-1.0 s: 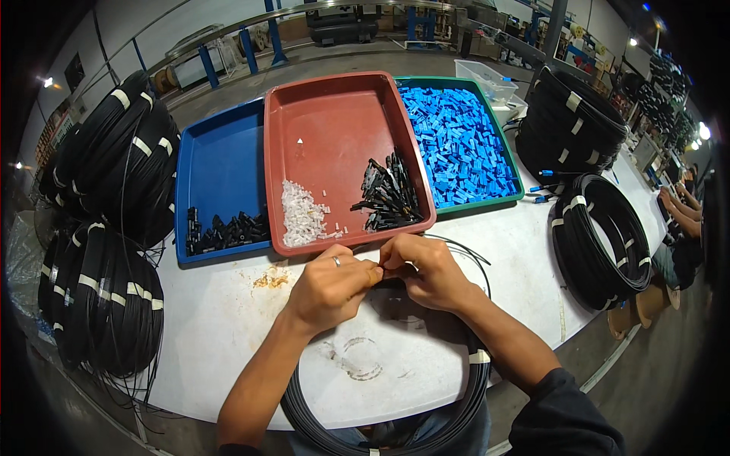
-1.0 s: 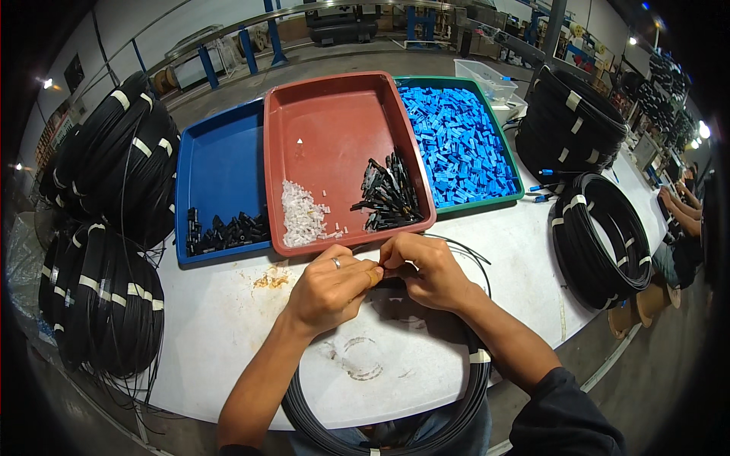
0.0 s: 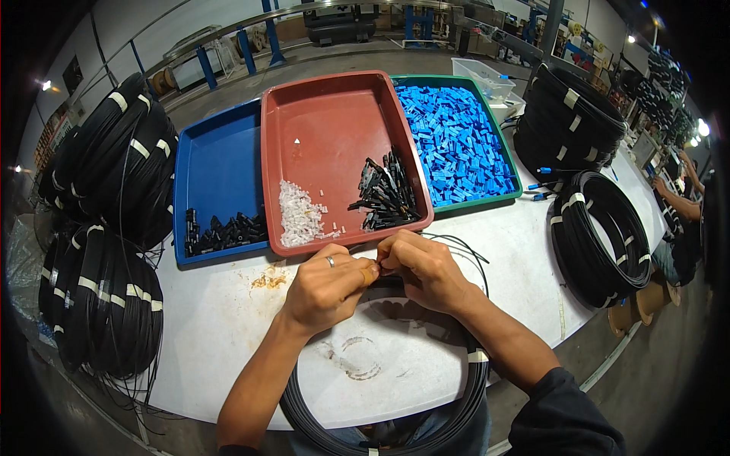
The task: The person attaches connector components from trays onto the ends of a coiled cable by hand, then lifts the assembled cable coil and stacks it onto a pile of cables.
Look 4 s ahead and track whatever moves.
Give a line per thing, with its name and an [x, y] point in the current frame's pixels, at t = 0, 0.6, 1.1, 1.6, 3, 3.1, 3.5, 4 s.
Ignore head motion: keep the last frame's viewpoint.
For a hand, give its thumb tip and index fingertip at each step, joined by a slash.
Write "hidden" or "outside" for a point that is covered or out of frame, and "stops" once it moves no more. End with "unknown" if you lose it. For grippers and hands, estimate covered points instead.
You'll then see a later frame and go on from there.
left hand: [369, 276]/[374, 270] [370, 276]/[374, 272] [370, 266]/[368, 264] [374, 281]/[375, 281] [375, 273]/[352, 216] [375, 273]/[352, 216] [377, 273]/[354, 215] [268, 266]/[253, 230]
right hand: [400, 270]/[393, 265] [402, 270]/[394, 264] [394, 265]/[391, 264] [398, 273]/[395, 266] [391, 254]/[399, 218] [390, 255]/[397, 220] [392, 255]/[396, 220] [379, 271]/[377, 252]

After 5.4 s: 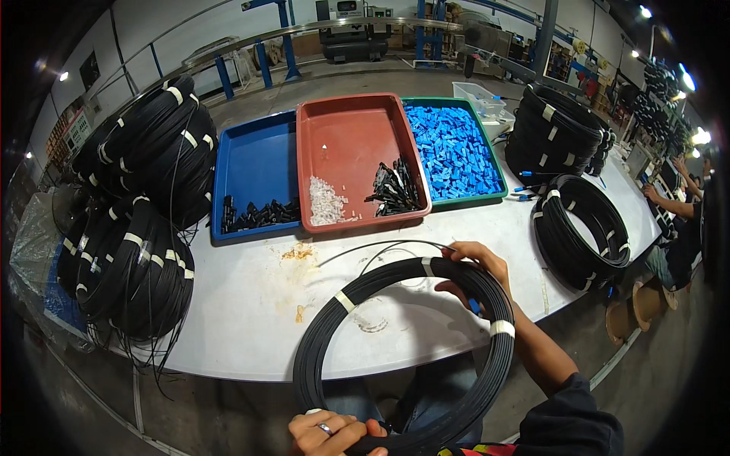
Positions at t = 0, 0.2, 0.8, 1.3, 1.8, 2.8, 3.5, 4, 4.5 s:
coiled black cable with tape bands: [404, 356] [400, 357] [394, 345] [392, 342] [393, 338] [384, 332] [381, 327] stops
blue and black cable connector: [474, 306] hidden hidden hidden hidden [492, 247] stops
left hand: [373, 422]/[385, 448] [381, 419]/[409, 434] [386, 400]/[420, 407] [393, 400]/[418, 400] [404, 398]/[431, 398] [375, 426]/[386, 404] [243, 216]/[253, 205] [244, 211]/[247, 204] [250, 207]/[250, 203]
right hand: [439, 287]/[452, 255] [468, 301]/[458, 274] [471, 284]/[466, 259] [428, 184]/[428, 180] [374, 180]/[374, 186] [359, 244]/[361, 246] [364, 246]/[363, 246] stops

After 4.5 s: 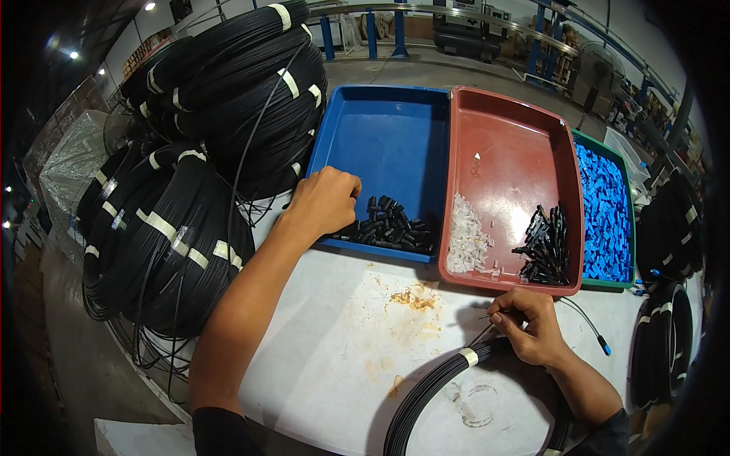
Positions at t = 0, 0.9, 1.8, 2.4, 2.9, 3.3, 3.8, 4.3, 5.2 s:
coiled black cable with tape bands: [479, 416] [483, 424] [498, 423] stops
small black connector boot: hidden [445, 208] [512, 300] [512, 306] [515, 316] [524, 320] [526, 318] [530, 330] hidden
left hand: [351, 201]/[352, 195] [440, 208]/[441, 201] [507, 305]/[510, 294] [506, 310]/[508, 301] [508, 318]/[516, 306] [515, 326]/[521, 316] [511, 321]/[516, 311] [517, 330]/[520, 326] [509, 328]/[517, 320]
right hand: [495, 318]/[494, 314] [498, 305]/[499, 300] [545, 311]/[547, 308] [541, 315]/[545, 312] [540, 318]/[544, 314] [536, 325]/[541, 318] [535, 325]/[540, 316] [526, 335]/[536, 326] [522, 339]/[526, 329]

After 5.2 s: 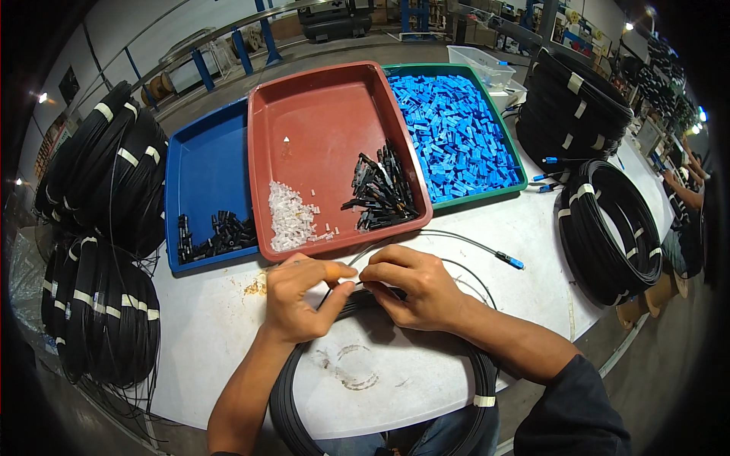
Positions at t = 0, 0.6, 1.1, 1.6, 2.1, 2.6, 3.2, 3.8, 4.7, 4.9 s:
black connector body: hidden hidden hidden hidden [363, 213] [362, 252] [350, 247] [341, 243] [340, 265] [348, 265]
left hand: [348, 283]/[350, 273] [366, 209]/[373, 201] [379, 195]/[381, 179] [376, 207]/[379, 197] [332, 200]/[360, 194] [354, 260]/[370, 247] [355, 261]/[350, 228] [353, 258]/[343, 228] [343, 267]/[335, 235] [343, 268]/[327, 227]
right hand: [373, 289]/[367, 278] [366, 298]/[363, 290] [366, 300]/[359, 291] [371, 300]/[362, 290] [385, 270]/[377, 256] [370, 291]/[364, 281] [374, 284]/[368, 274] [378, 278]/[373, 271] [385, 276]/[374, 268] [380, 271]/[379, 264]

